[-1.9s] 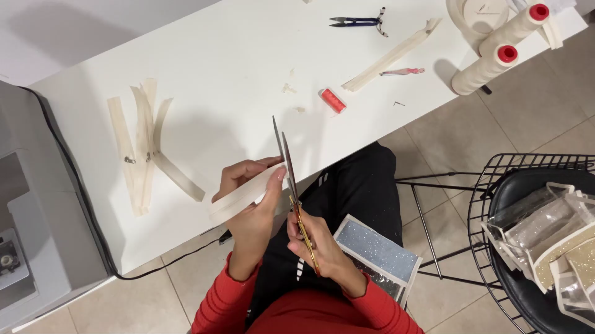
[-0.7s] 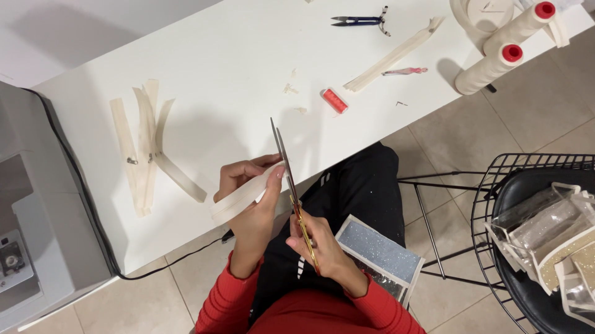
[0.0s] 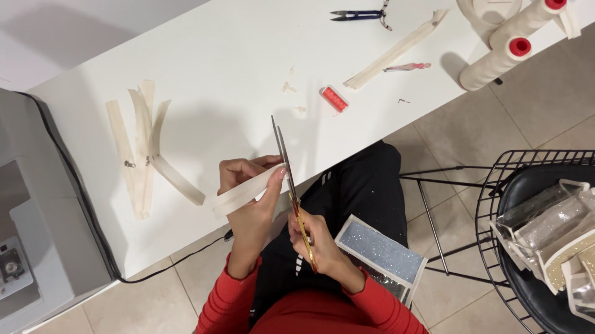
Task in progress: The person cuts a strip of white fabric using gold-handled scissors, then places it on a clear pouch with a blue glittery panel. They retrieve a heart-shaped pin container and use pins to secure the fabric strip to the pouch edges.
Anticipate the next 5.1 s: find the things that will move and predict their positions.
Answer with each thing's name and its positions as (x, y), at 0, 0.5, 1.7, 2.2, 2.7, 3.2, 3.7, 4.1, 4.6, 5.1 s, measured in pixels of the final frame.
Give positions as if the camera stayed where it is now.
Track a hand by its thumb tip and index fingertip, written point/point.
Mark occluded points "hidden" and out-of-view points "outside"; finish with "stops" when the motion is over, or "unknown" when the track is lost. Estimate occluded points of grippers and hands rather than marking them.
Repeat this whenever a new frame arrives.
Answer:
gold-handled scissors: (294, 199) (296, 201) (299, 200) (300, 200) (298, 196) (295, 190) (329, 191) (391, 198) (392, 205) (406, 199)
cream zipper strip: (249, 190) (254, 190) (255, 186) (256, 186) (258, 181) (205, 156) (166, 154) (161, 170) stops
cream zipper strip: (396, 52) (396, 52) (396, 52) (396, 52) (396, 52) (396, 52) (396, 52) (396, 52) (412, 62) (434, 21)
left hand: (283, 169)/(257, 170) (286, 172)/(261, 172) (287, 172)/(257, 170) (288, 171)/(260, 169) (289, 168)/(262, 165) (241, 152)/(227, 141) (177, 166)/(159, 159) (285, 99)/(301, 112) (411, 54)/(410, 47) (423, 23)/(422, 26)
right hand: (296, 239)/(300, 232) (293, 240)/(298, 230) (298, 235)/(307, 226) (298, 238)/(305, 226) (296, 233)/(304, 223) (295, 216)/(295, 226) (327, 220)/(318, 231) (383, 222)/(373, 230) (379, 231)/(372, 237) (387, 222)/(382, 229)

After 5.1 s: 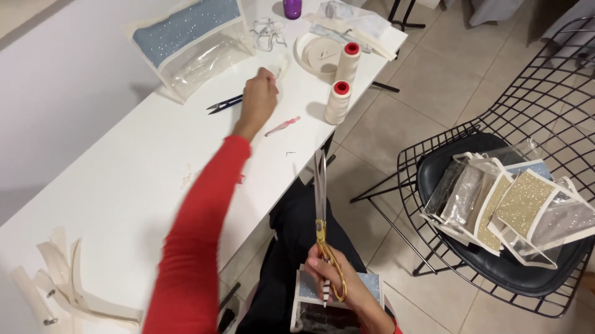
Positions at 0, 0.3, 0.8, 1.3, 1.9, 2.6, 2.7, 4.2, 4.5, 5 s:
gold-handled scissors: (321, 227) (344, 198) (299, 189) (254, 248) (227, 275) (233, 272) (236, 271) (234, 270) (238, 269) (229, 249)
cream zipper strip: (277, 74) (263, 127) (240, 237) (190, 257) (162, 281) (161, 283) (161, 282) (159, 278) (161, 275) (106, 324)
left hand: (271, 79)/(272, 81) (252, 136)/(267, 138) (231, 241)/(238, 253) (205, 248)/(207, 248) (191, 265)/(190, 259) (189, 267)/(191, 261) (187, 265)/(192, 261) (184, 265)/(188, 257) (186, 261)/(190, 255) (53, 299)/(87, 287)
right hand: (311, 258)/(314, 265) (317, 234)/(318, 217) (252, 234)/(268, 217) (246, 298)/(251, 272) (225, 328)/(233, 297) (225, 318)/(241, 298) (230, 313)/(247, 301) (246, 306)/(248, 292) (249, 302)/(253, 293) (217, 295)/(227, 275)

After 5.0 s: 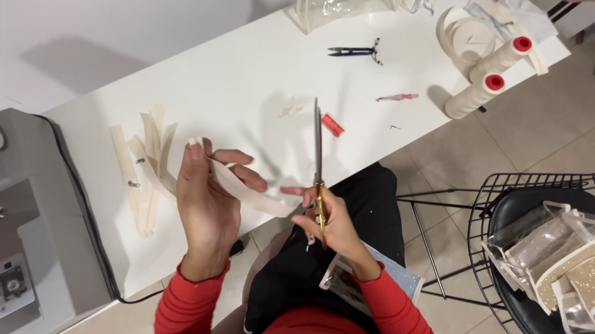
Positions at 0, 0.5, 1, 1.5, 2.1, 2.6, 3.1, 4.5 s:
gold-handled scissors: (319, 184) (301, 188) (335, 191) (297, 216) (295, 216) (295, 220) (297, 217) (292, 214)
cream zipper strip: (244, 192) (232, 219) (245, 206) (235, 208) (230, 203) (236, 202) (243, 203) (247, 195)
left hand: (197, 150)/(222, 154) (264, 209)/(264, 200) (274, 200)/(273, 195) (273, 190)/(270, 188) (268, 184)/(264, 181) (279, 187)/(268, 183) (283, 190)/(271, 184) (280, 183)/(262, 178)
right hand: (293, 218)/(308, 205) (279, 224)/(287, 214) (312, 233)/(313, 215) (288, 263)/(291, 236) (281, 257)/(292, 242) (285, 262)/(294, 247) (284, 255)/(295, 247) (289, 252)/(299, 243)

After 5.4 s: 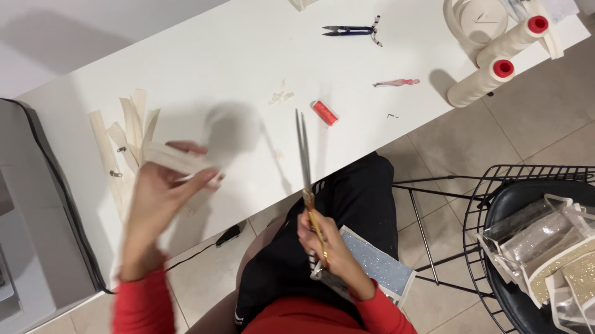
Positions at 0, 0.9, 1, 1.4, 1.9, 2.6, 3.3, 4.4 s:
gold-handled scissors: (309, 198) (385, 215) (385, 216) (411, 196) (401, 218) (406, 224) (430, 230) (428, 234)
dark blue thread snips: (350, 31) (350, 31) (350, 31) (350, 31) (350, 31) (352, 39) (354, 47) (397, 69)
small cream fabric scraps: (281, 96) (281, 96) (281, 96) (281, 96) (281, 96) (281, 96) (281, 96) (316, 85)
left hand: (211, 171)/(205, 156) (302, 142)/(289, 99) (298, 116)/(287, 79) (286, 80)/(294, 68) (420, 8)/outside outside (332, 73)/(340, 46) (355, 28)/(335, 82)
right hand: (298, 230)/(310, 231) (354, 241)/(364, 248) (355, 243)/(365, 250) (373, 228)/(383, 203) (376, 242)/(389, 222) (391, 245)/(387, 230) (400, 259)/(414, 232) (398, 257)/(412, 235)

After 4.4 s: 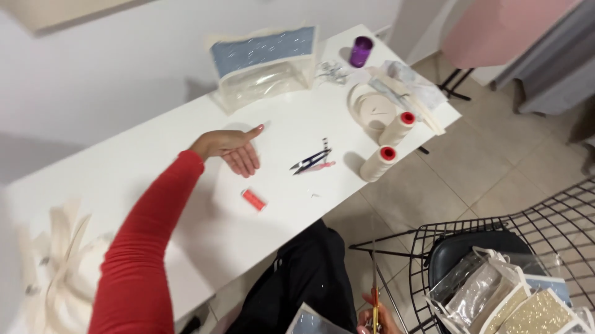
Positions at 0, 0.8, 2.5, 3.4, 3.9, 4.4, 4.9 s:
gold-handled scissors: (375, 295) (372, 277) (320, 162) stops
clear pouch with blue glitter panel: (316, 324) (316, 324) (316, 324) (316, 324) (316, 324) outside outside
small cream fabric scraps: (239, 173) (350, 87) hidden hidden hidden hidden hidden
left hand: (261, 123)/(256, 166) (348, 100)/(355, 94) (186, 313)/(165, 279) unknown
right hand: (359, 324)/(368, 294) (363, 306)/(375, 272) (294, 202)/(307, 181) (275, 245)/(269, 223) outside/(348, 320) outside/(371, 331) outside/(349, 330)

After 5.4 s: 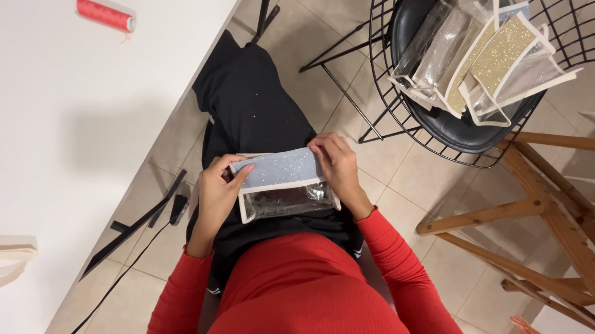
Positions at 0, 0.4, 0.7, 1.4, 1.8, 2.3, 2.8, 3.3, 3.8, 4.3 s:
cream zipper strip: (9, 276) (9, 276) (9, 276) (9, 276) (9, 276) (9, 276) outside (195, 192) (258, 165) (284, 163)
clear pouch with blue glitter panel: (284, 184) (284, 179) (292, 181) (307, 212) (315, 217) (290, 219) (256, 216) (273, 206) stops
left hand: (251, 167)/(245, 161) (249, 166)/(242, 159) (254, 180)/(253, 171) (289, 233)/(294, 225) (327, 272)/(336, 262) (261, 236)/(266, 225) outside (135, 208)/(130, 195) (237, 192)/(232, 156) (237, 170)/(231, 162)
right hand: (312, 146)/(313, 142) (340, 128)/(336, 126) (347, 143)/(355, 117) (326, 217)/(310, 210) (307, 232)/(281, 218) (316, 219)/(316, 226) (277, 178)/(270, 158) (241, 191)/(219, 161) (310, 144)/(307, 133) (341, 156)/(342, 150)

